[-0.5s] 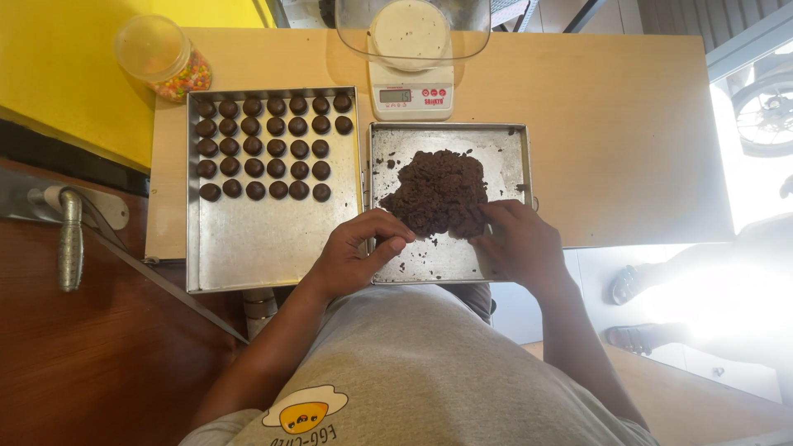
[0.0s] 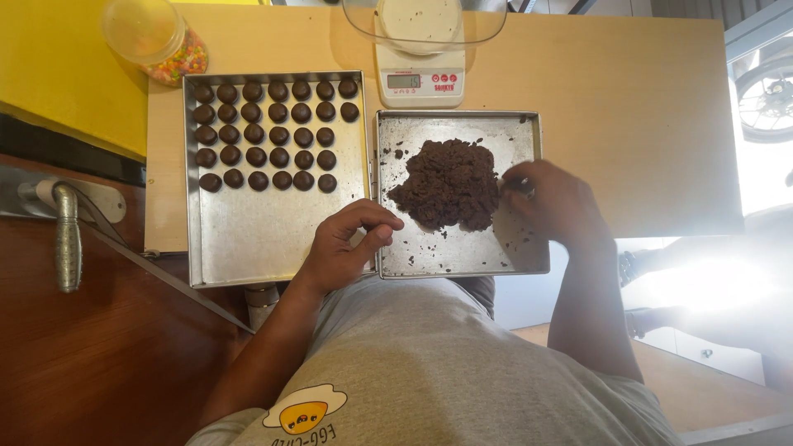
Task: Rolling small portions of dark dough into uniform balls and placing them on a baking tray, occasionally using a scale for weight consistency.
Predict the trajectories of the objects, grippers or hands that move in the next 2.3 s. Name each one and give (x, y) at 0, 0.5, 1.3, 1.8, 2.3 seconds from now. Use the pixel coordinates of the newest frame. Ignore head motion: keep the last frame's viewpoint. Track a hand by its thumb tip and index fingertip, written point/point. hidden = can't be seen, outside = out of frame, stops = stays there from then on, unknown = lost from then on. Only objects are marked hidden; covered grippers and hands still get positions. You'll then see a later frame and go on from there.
small piece of dark dough: (522, 188) (454, 125) (431, 134) (422, 125) (435, 135)
left hand: (388, 227)/(398, 225) (410, 178)/(406, 148) (431, 143)/(436, 123) (416, 125)/(423, 119) (428, 143)/(433, 131)
right hand: (509, 193)/(505, 177) (465, 118)/(450, 106) (465, 135)/(460, 135) (462, 149)/(461, 123) (452, 149)/(457, 138)

